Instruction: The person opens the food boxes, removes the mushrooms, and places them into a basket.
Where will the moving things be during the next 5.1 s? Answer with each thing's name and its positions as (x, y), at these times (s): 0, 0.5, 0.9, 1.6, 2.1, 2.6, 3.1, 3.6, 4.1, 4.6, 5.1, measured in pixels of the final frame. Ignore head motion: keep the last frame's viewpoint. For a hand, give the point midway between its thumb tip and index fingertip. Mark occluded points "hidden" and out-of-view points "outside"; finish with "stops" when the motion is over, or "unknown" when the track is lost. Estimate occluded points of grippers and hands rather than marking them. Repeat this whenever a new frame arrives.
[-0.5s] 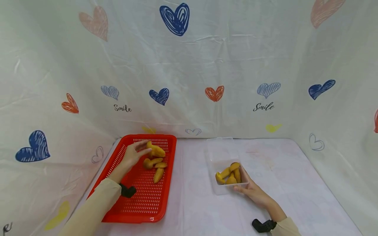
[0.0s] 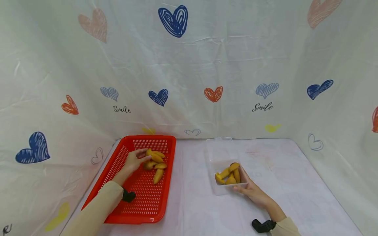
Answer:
left hand: (146, 154) (146, 153) (149, 144) (175, 135) (200, 141) (225, 158) (234, 167) (235, 169) (236, 170) (238, 172) (235, 166)

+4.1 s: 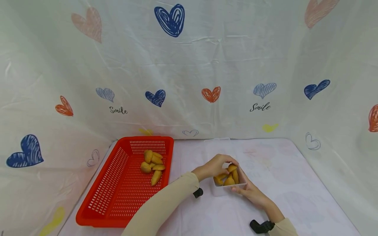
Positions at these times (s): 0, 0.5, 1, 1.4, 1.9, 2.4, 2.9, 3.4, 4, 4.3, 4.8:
long yellow mushroom: (234, 173) (235, 174) (235, 171) (228, 164) (203, 151) (170, 149) (150, 160) (143, 171) (141, 177) stops
left hand: (234, 171) (236, 173) (233, 166) (224, 158) (198, 146) (164, 145) (143, 156) (136, 166) (135, 173) (135, 169) (146, 153)

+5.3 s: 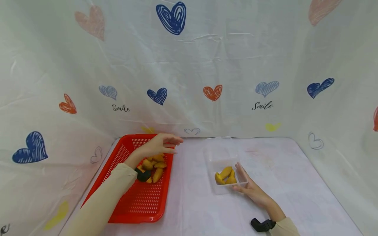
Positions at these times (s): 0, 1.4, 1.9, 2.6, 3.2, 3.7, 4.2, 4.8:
yellow mushroom with round brownish cap: (231, 179) (231, 179) (232, 180) (233, 179) (237, 171) (214, 156) (178, 153) (155, 168)
left hand: (178, 148) (232, 182) (234, 187) (235, 187) (238, 176) (215, 160) (178, 155) (154, 168)

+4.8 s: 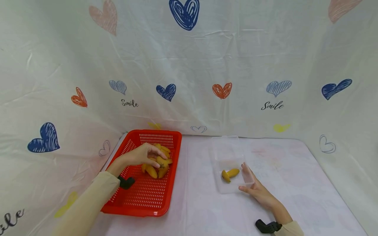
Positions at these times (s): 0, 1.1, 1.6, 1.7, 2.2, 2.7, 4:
yellow mushroom with round brownish cap: (162, 163) (161, 184) stops
left hand: (161, 164) (159, 184) (160, 175) (161, 172) (181, 156) (211, 156) (235, 172)

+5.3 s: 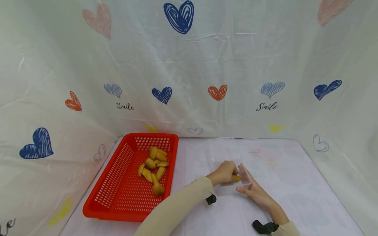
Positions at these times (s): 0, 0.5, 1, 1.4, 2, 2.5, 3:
yellow mushroom with flat cap: (233, 178) (233, 176) (231, 162) (211, 149) (167, 148) (142, 171) (141, 185)
left hand: (236, 181) (238, 177) (237, 161) (218, 146) (171, 145) (145, 168) (145, 184)

